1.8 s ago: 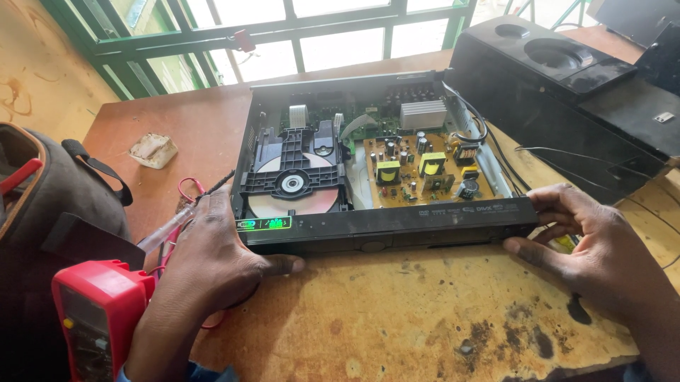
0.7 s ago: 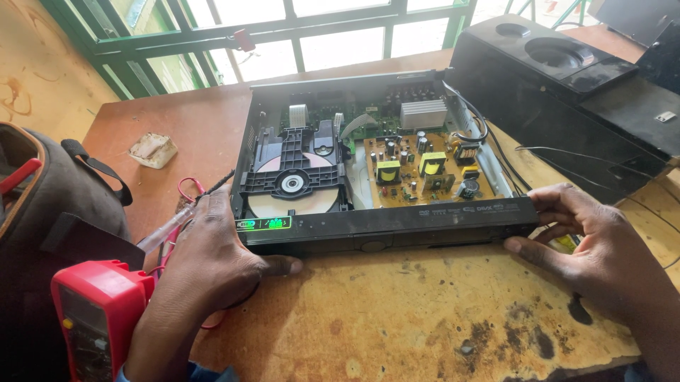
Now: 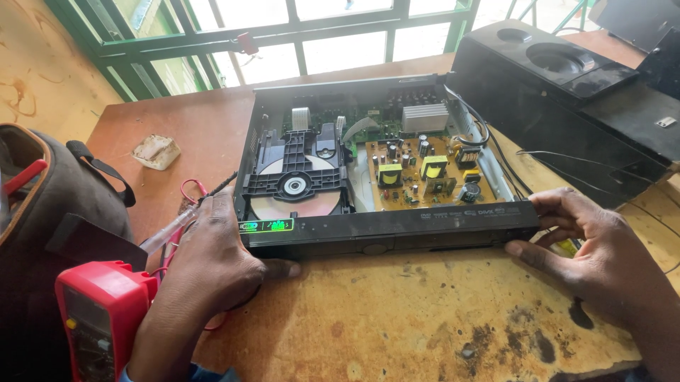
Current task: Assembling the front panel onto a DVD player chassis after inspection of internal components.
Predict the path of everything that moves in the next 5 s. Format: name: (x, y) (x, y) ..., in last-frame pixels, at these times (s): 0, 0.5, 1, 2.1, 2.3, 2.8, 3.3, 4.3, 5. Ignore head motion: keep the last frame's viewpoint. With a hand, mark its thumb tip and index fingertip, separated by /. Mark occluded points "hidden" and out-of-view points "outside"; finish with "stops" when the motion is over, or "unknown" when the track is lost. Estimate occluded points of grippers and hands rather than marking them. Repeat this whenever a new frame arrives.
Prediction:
left hand: (298, 270)/(252, 183) (300, 270)/(260, 184) (300, 271)/(270, 186) (299, 271)/(257, 182) (299, 271)/(277, 203) (300, 271)/(262, 183) (299, 269)/(271, 187) (301, 272)/(287, 201) (354, 261)/(330, 213)

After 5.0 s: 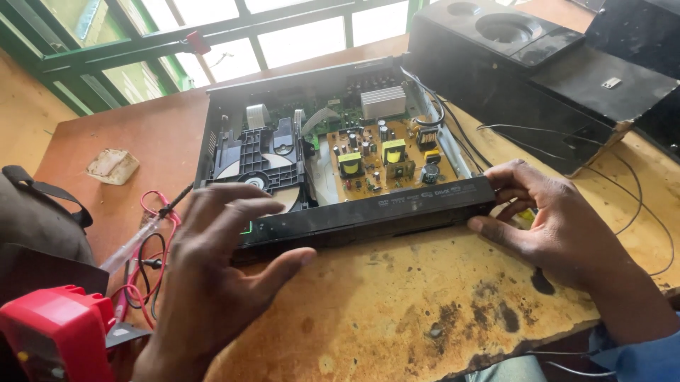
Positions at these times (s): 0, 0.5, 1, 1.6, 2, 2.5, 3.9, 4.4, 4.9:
left hand: (313, 256)/(283, 210) (359, 238)/(350, 229) (348, 241)/(344, 221) (346, 247)/(344, 221) (348, 247)/(344, 221) (347, 236)/(346, 223) (341, 247)/(345, 222) stops
right hand: (472, 227)/(477, 195) (472, 228)/(476, 192) (471, 230)/(478, 193) (471, 229)/(478, 193) (472, 229)/(477, 195) (472, 230)/(477, 196) (472, 229)/(470, 177) stops

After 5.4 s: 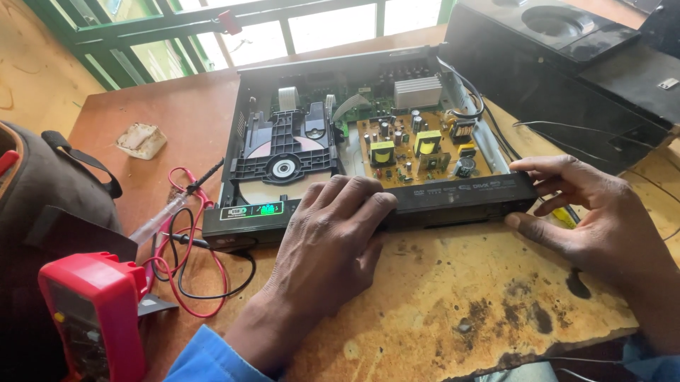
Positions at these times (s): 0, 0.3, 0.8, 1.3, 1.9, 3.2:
open black DVD player: (361, 145) (362, 145) (361, 145) (363, 146) (364, 146) (352, 170)
left hand: (380, 235)/(392, 204) (376, 237)/(392, 203) (373, 238)/(392, 204) (371, 242)/(392, 204) (375, 240)/(393, 204) (271, 183)/(208, 161)
right hand: (511, 227)/(511, 170) (511, 225)/(510, 170) (513, 225)/(511, 169) (513, 225)/(512, 169) (512, 226)/(510, 170) (425, 259)/(425, 272)

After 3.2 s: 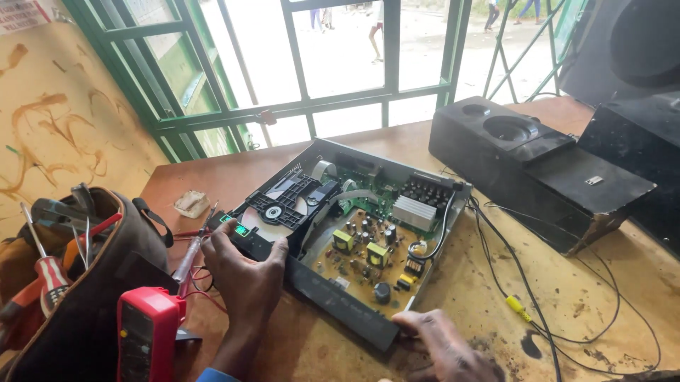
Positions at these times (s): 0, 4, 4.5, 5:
open black DVD player: (342, 233) (364, 286) (357, 244) (367, 236)
left hand: (280, 240)/(236, 222) (276, 208)/(261, 193) (279, 207)/(263, 193) (279, 213)/(254, 197)
right hand: (399, 311)/(403, 324) outside unknown

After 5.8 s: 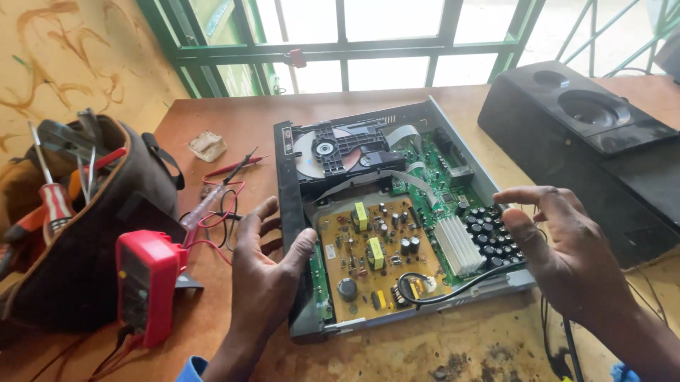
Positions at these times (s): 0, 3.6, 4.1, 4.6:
open black DVD player: (388, 218) (323, 228) (336, 225) (394, 205)
left hand: (308, 233)/(286, 200) (307, 298)/(277, 204) (322, 313)/(289, 221) (368, 350)/(287, 250)

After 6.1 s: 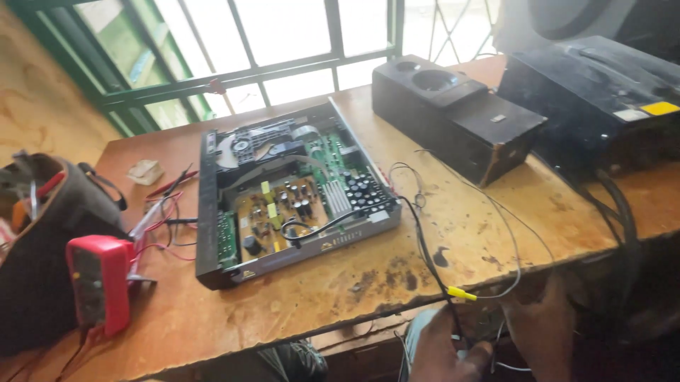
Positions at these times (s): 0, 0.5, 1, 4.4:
open black DVD player: (289, 193) (289, 193) (289, 193) (349, 172)
black power cord with plug: (438, 281) (433, 259) (429, 236) hidden

